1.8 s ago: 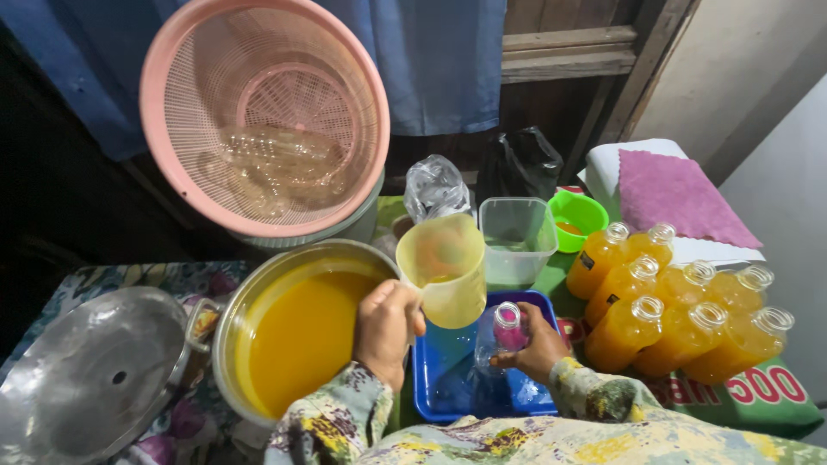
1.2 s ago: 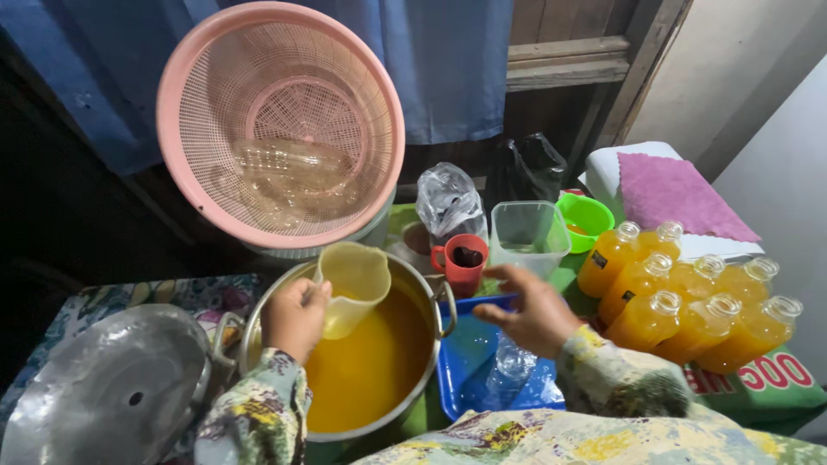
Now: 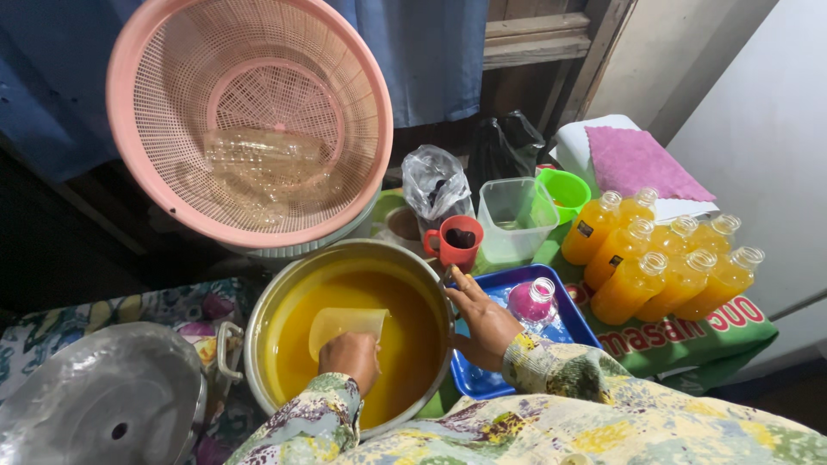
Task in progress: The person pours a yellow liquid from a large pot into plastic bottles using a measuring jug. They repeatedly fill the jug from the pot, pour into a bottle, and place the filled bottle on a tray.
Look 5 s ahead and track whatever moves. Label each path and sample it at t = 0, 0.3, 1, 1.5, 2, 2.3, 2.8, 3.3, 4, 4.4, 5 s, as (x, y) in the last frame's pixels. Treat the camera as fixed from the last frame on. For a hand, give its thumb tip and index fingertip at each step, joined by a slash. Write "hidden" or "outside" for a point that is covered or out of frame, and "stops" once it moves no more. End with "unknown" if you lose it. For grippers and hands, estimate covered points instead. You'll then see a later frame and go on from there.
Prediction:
translucent measuring jug: (349, 333) (380, 341) (412, 307) (453, 272) (477, 232) (493, 226) (501, 221) (502, 221) (503, 220) (506, 215) (502, 221)
clear plastic bottle: (527, 316) (527, 316) (527, 316) (541, 310) (560, 279) (586, 281) (610, 267) (593, 263) (595, 267) (594, 270) (586, 267)
left hand: (375, 351)/(374, 352) (382, 339)/(374, 346) (385, 294)/(383, 313) (420, 253)/(418, 271) (441, 209)/(437, 230) (454, 199)/(450, 219) (462, 188)/(461, 204) (467, 184)/(464, 199) (473, 179)/(467, 196) (476, 173)/(469, 190) (479, 176)/(471, 191)
right hand: (448, 341)/(446, 289) (451, 342)/(446, 291) (506, 310)/(558, 262) (528, 313)/(555, 277) (538, 274)/(557, 238) (551, 275)/(566, 224) (572, 255)/(574, 210) (551, 279)/(562, 217) (556, 285)/(563, 220) (553, 292)/(563, 221) (550, 295)/(552, 228)

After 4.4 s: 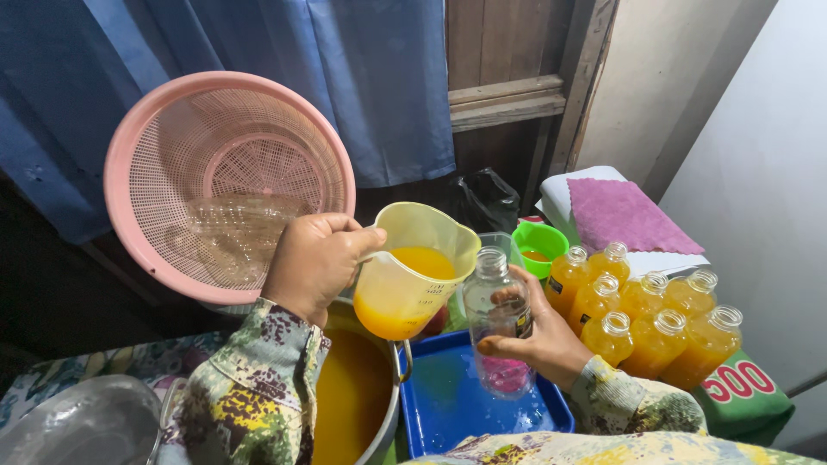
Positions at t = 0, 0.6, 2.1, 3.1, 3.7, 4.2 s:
clear plastic bottle: (499, 323) (496, 321) (489, 333) stops
left hand: (382, 232)/(377, 248) (386, 235)/(381, 249) (404, 240)/(393, 245) (405, 234)/(391, 238) stops
right hand: (484, 344)/(507, 271) (487, 347)/(496, 279) (477, 359)/(485, 294) stops

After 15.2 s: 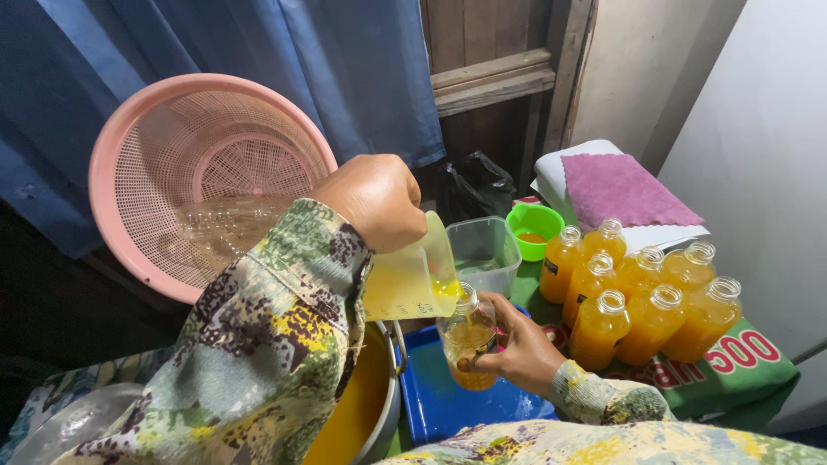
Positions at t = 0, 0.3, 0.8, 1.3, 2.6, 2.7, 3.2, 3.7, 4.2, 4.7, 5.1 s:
translucent measuring jug: (408, 271) (409, 273) (411, 272) (415, 274) (425, 279) (428, 282) (437, 291) (439, 292) (439, 281) (380, 278) (333, 291)
clear plastic bottle: (469, 337) (467, 338) (469, 338) (468, 341) (471, 345) (472, 345) (475, 349) (477, 352) (485, 348) (487, 353) (492, 365)
left hand: (402, 220)/(406, 224) (403, 221)/(405, 226) (405, 220)/(410, 223) (410, 222)/(414, 224) (429, 236)/(425, 234) (433, 240)/(428, 237) (447, 251)/(445, 249) (455, 257)/(455, 255) (440, 257)/(429, 256) (351, 258)/(353, 276) (298, 282)/(304, 296)
right hand: (462, 366)/(464, 298) (461, 366)/(464, 299) (462, 367)/(464, 300) (461, 370)/(463, 302) (463, 373)/(463, 306) (464, 375)/(462, 307) (466, 377)/(466, 311) (468, 378)/(468, 313) (474, 370)/(480, 313) (481, 375)/(492, 321) (493, 389)/(498, 330)

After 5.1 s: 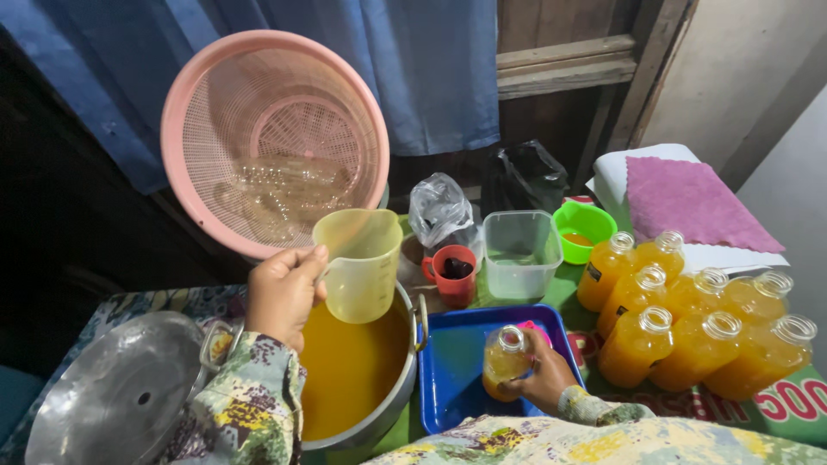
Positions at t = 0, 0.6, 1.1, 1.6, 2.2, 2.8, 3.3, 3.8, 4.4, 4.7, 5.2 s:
translucent measuring jug: (358, 264) (312, 303) (285, 330) (299, 337) (314, 351) (340, 342) (391, 300) (424, 302) (402, 291) (397, 292) (403, 287)
clear plastic bottle: (507, 363) (499, 357) (499, 357) (499, 357) (499, 357) (499, 357) (499, 357) (511, 366) (496, 346) (492, 349) (483, 352)
left hand: (326, 249)/(329, 264) (290, 307)/(295, 313) (306, 357)/(306, 354) (321, 372)/(324, 361) (333, 369)/(334, 363) (317, 329)/(315, 342) (359, 282)/(357, 294) (392, 281)/(388, 293) (378, 258)/(376, 269) (385, 244)/(380, 260) (407, 234)/(395, 245)
right hand: (504, 387)/(520, 329) (458, 293)/(459, 256) (378, 372)/(378, 339) (379, 377)/(381, 356) (375, 377)/(377, 355) (371, 369)/(386, 320) (486, 361)/(551, 332) (500, 386)/(536, 346) (470, 354)/(508, 314) (462, 359)/(500, 311) (452, 368)/(488, 314)

